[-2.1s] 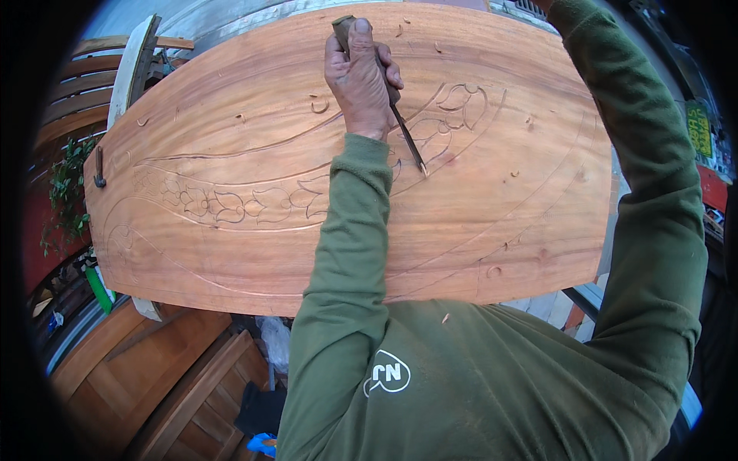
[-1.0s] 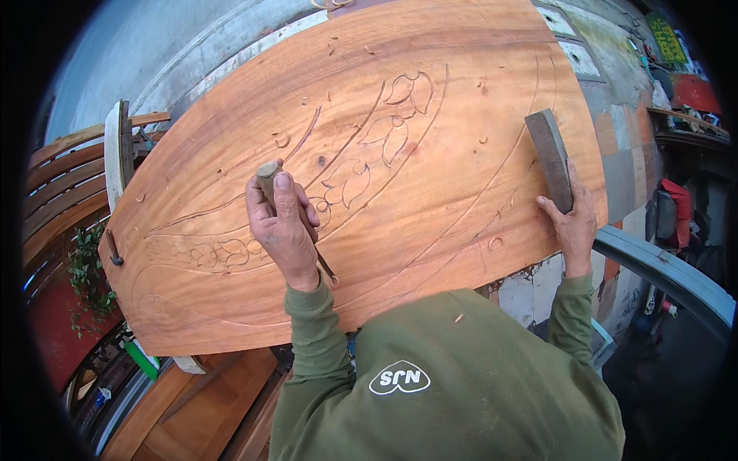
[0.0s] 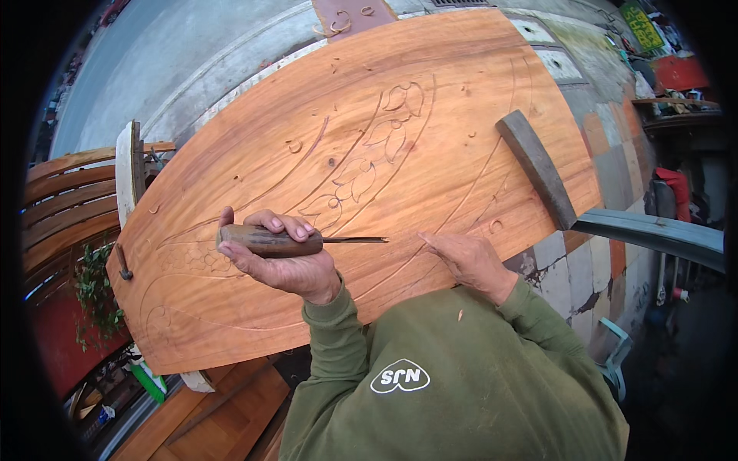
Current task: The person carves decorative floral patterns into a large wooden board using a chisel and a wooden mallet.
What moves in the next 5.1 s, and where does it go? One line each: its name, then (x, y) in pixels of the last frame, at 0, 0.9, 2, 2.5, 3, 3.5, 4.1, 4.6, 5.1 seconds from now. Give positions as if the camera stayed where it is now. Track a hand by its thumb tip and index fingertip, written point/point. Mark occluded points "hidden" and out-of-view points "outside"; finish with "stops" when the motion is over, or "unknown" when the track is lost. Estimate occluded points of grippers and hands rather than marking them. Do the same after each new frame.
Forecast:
wood-handled carving chisel: (306, 241) (335, 164) (353, 73) (361, 74) (367, 77) (367, 80) (378, 78) (393, 74) (404, 75)
dark wooden block mallet: (536, 168) (528, 156) (552, 120) (492, 28) hidden hidden hidden hidden (509, 18)
left hand: (218, 252)/(234, 206) (283, 124)/(296, 116) (308, 36)/(317, 40) (325, 30)/(325, 42) (346, 26)/(344, 36) (342, 31)/(343, 39) (363, 24)/(360, 30) (390, 20)/(383, 22) (414, 23)/(408, 24)
right hand: (434, 256)/(424, 237) (537, 193)/(556, 163) (534, 168)/(544, 140) (467, 17)/outside outside (383, 12)/(341, 1) outside (432, 12)/outside outside

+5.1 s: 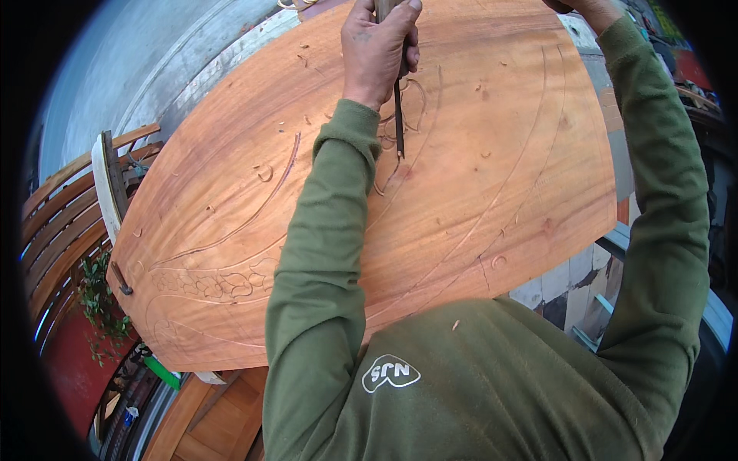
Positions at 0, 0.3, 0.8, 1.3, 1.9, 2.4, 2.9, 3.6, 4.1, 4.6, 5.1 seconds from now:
wood-handled carving chisel: (399, 76) (403, 77) (433, 78) (431, 87) (441, 96) (451, 111) (448, 116) (428, 110) (401, 113) (390, 115) (368, 138)
dark wooden block mallet: (558, 5) (513, 5) (589, 36) (565, 42) (570, 40) (617, 72) (571, 84) (580, 56) (473, 28) (491, 7) (401, 15)
left hand: outside (433, 5)/(423, 3) (458, 14)/(447, 13) (476, 25)/(467, 25) (493, 50)/(483, 47) (516, 71)/(505, 67) (513, 79)/(499, 73) (479, 56)/(462, 54) (439, 50)/(424, 44) (411, 46)/(395, 42) (377, 63)/(363, 58)
right hand: outside (509, 10)/outside outside (547, 19)/outside (563, 64)/(565, 5) (576, 75)/(596, 50) (563, 96)/(584, 64) (558, 42)/(576, 5) (508, 59)/(498, 2) (490, 40)/outside (471, 72)/outside

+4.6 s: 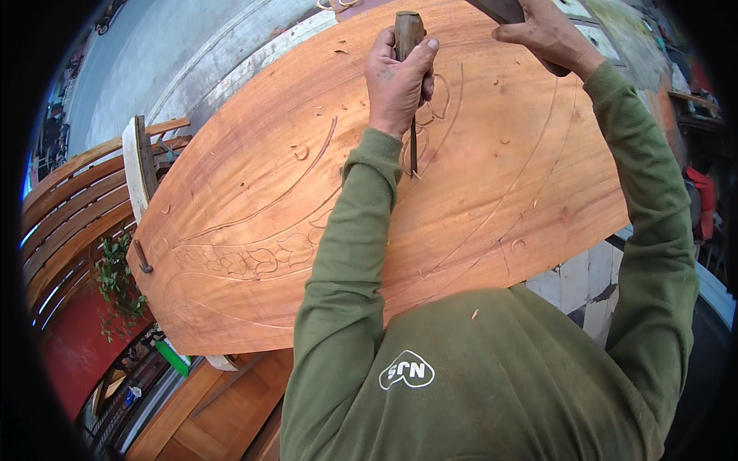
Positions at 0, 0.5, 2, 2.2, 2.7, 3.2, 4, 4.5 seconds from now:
wood-handled carving chisel: (416, 101) (398, 112) (344, 133) (314, 244) (318, 280) (312, 262) (303, 253) (309, 250)
dark wooden block mallet: (500, 9) (425, 15) (275, 58) (400, 81) (532, 202) (529, 197) (547, 222) (547, 222)
left hand: (433, 42)/(420, 40) (406, 50)/(394, 48) (315, 88)/(305, 100) (312, 209)/(293, 198) (344, 276)/(293, 243) (341, 263)/(293, 236) (329, 253)/(288, 232) (335, 252)/(292, 225)
right hand: (501, 37)/outside (484, 61)/outside (367, 36)/(266, 16) (473, 122)/(419, 57) (539, 242)/(556, 200) (534, 230)/(565, 187) (535, 300)/(540, 294) (511, 302)/(514, 307)

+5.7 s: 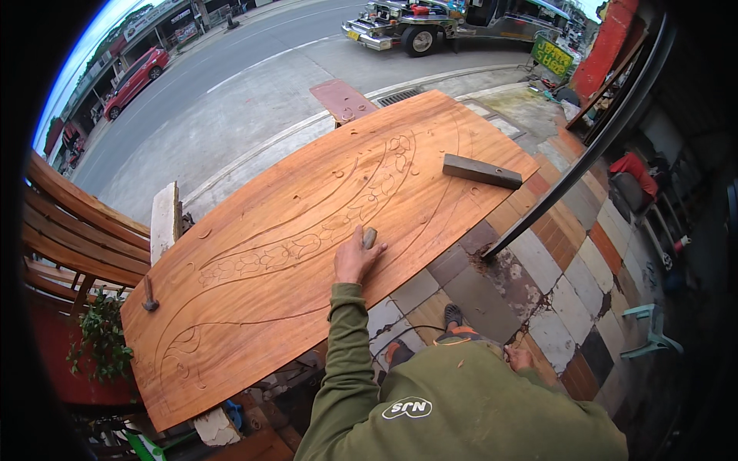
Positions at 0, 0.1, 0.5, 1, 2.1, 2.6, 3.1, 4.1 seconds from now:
wood-handled carving chisel: (368, 242) (369, 242) (370, 243) (367, 246) (347, 252) (364, 244) (418, 177) (427, 135)
dark wooden block mallet: (481, 172) (481, 172) (481, 172) (481, 172) (481, 172) (475, 171) (471, 175) (489, 124)
left hand: (386, 245)/(358, 225) (386, 245)/(357, 226) (388, 247)/(361, 227) (384, 250)/(356, 229) (371, 257)/(330, 232) (385, 232)/(355, 214) (440, 174)/(432, 151) (450, 114)/(437, 105)
right hand: (507, 347)/(510, 357) (505, 346)/(508, 356) (505, 343)/(510, 351) (504, 343)/(509, 350) (510, 247)/(516, 252) (496, 184)/(499, 163) (487, 191)/(488, 169) (491, 144)/(492, 135)

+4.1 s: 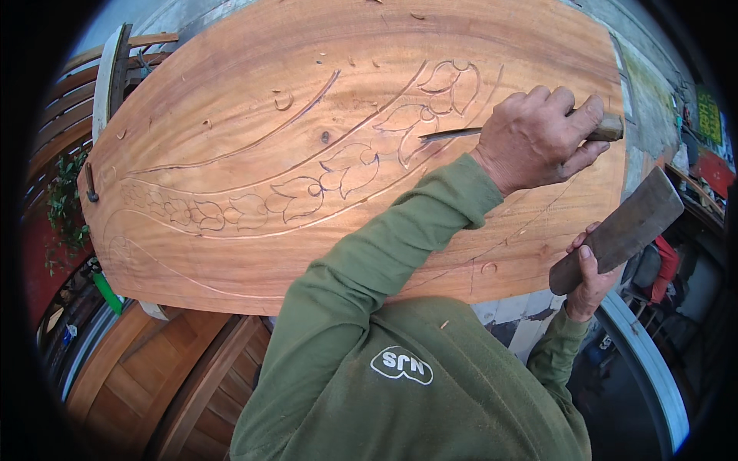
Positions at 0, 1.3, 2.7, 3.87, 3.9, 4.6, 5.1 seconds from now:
wood-handled carving chisel: (519, 130) (511, 105) (506, 119) (503, 133) (504, 133) (499, 136) (494, 146)
dark wooden block mallet: (617, 234) (653, 163) (596, 146) (592, 177) (594, 178) (604, 188) (622, 256)
left hand: (597, 148)/(598, 109) (588, 113)/(580, 67) (568, 127)/(561, 106) (565, 156)/(559, 133) (566, 154)/(560, 132) (563, 147)/(552, 139) (559, 169)/(549, 156)
right hand: (584, 246)/(604, 226) (639, 165)/(652, 142) (578, 169)/(605, 148) (555, 199)/(595, 173) (554, 201)/(595, 173) (565, 214)/(598, 193) (581, 237)/(613, 230)

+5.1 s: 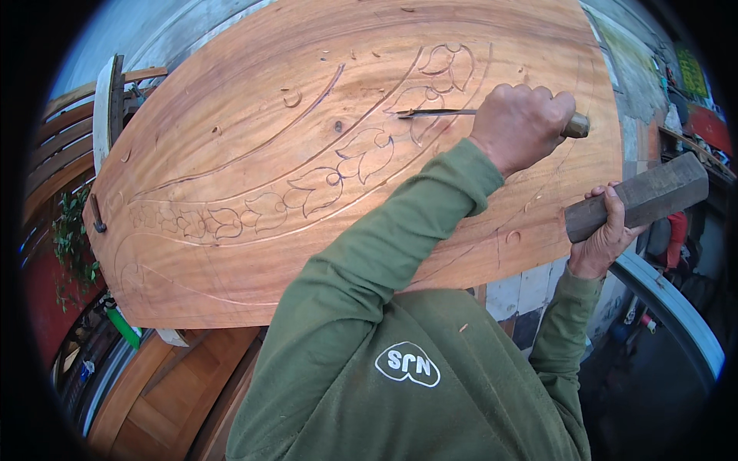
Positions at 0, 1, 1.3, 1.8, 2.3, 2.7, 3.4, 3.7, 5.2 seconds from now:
wood-handled carving chisel: (498, 116) (488, 139) (483, 146) (474, 159) (444, 247) (506, 207) (510, 144) (508, 142) (514, 112)
dark wooden block mallet: (637, 198) (612, 239) (579, 235) (545, 258) (567, 260) (579, 270) (589, 259) (601, 256) (608, 188)
left hand: (561, 128)/(550, 116) (552, 169)/(540, 156) (541, 185)/(533, 167) (523, 208)/(518, 188) (490, 287)/(481, 282) (549, 279)/(555, 247) (560, 215)/(559, 181) (559, 216)/(560, 182) (584, 157)/(575, 130)
right hand: (595, 189)/(622, 180) (555, 233)/(603, 225) (531, 240)/(579, 230) (496, 253)/(550, 251) (504, 268)/(556, 264) (533, 279)/(572, 270) (543, 269)/(581, 254) (558, 266)/(592, 252) (574, 192)/(610, 184)

